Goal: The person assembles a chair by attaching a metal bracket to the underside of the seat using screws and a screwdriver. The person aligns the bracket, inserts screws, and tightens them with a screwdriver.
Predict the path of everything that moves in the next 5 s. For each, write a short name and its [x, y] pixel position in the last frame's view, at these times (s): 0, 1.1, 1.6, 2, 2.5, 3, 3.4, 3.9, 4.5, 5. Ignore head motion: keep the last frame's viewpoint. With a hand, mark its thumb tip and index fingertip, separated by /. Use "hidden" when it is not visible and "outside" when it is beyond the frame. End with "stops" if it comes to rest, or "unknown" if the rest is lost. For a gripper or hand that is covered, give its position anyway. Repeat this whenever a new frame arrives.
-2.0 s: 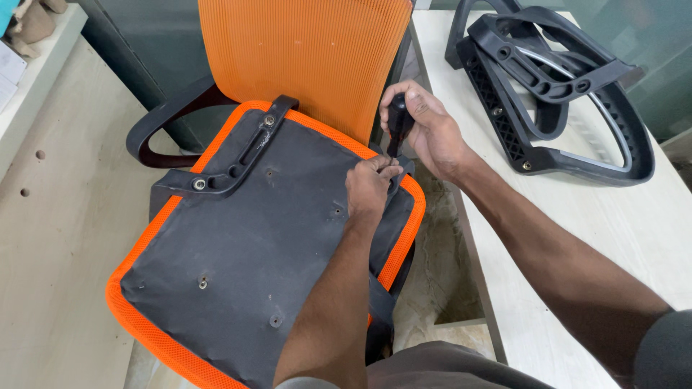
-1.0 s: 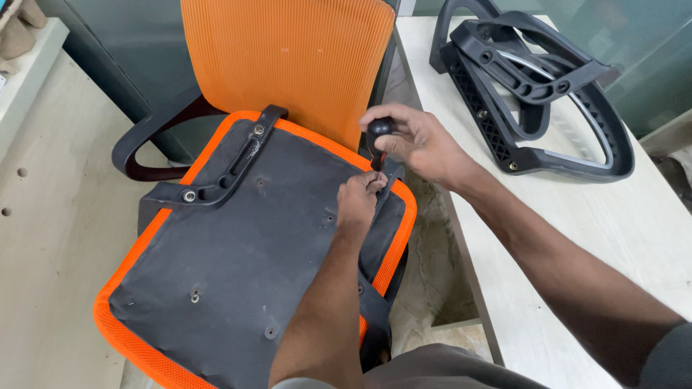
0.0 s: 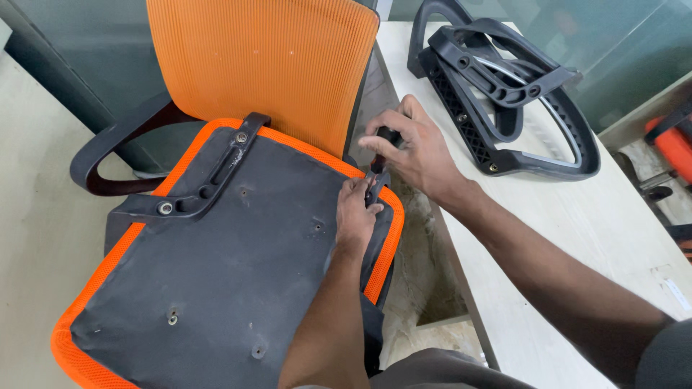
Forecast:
black-handled screwdriver: [382, 155] [362, 159] [374, 159] [378, 158] [375, 154] [380, 153] [382, 151] [380, 149] [376, 148] [389, 153]
left hand: [378, 210]/[370, 181] [363, 212]/[369, 185] stops
right hand: [364, 147]/[370, 131] [355, 149]/[342, 123] [359, 148]/[362, 132] [364, 152]/[368, 130] [364, 135]/[360, 115] [364, 143]/[379, 125] [366, 144]/[381, 122] [372, 132]/[367, 113] [363, 138]/[373, 122] [373, 136]/[388, 124]

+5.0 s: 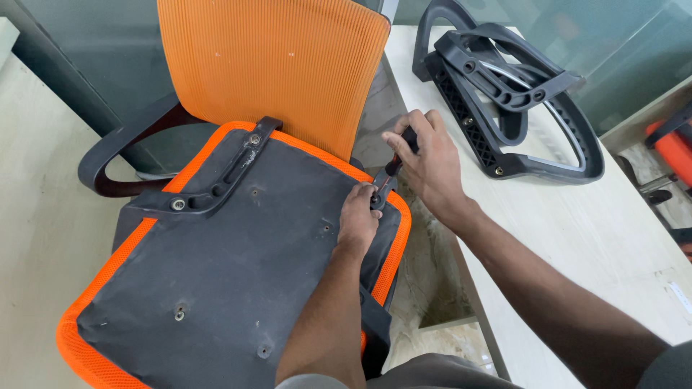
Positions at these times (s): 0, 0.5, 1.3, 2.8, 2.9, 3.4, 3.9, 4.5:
black-handled screwdriver: [400, 156] [392, 148] [393, 142] [368, 139] [370, 141] [374, 148] stops
right hand: [385, 138]/[399, 127] [380, 146]/[396, 121] [390, 129]/[395, 102] [361, 131]/[353, 121] [366, 135]/[358, 121] [369, 137]/[361, 116] [365, 144]/[367, 126] [367, 145]/[368, 121]

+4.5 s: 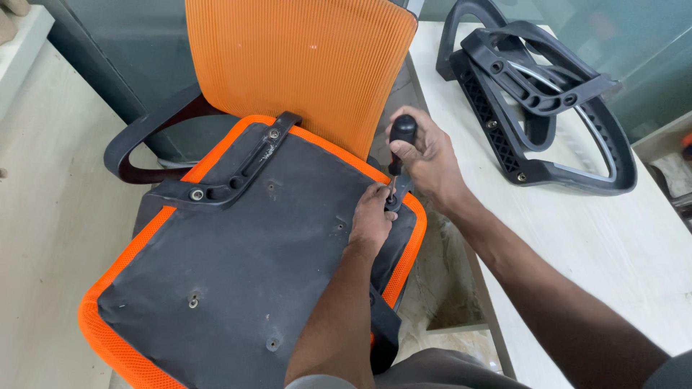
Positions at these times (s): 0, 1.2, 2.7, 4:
black-handled screwdriver: [399, 149] [401, 142] [383, 170] [380, 170]
right hand: [390, 145]/[393, 119] [394, 136]/[390, 119] [347, 131]/[381, 162] [345, 137]/[364, 171]

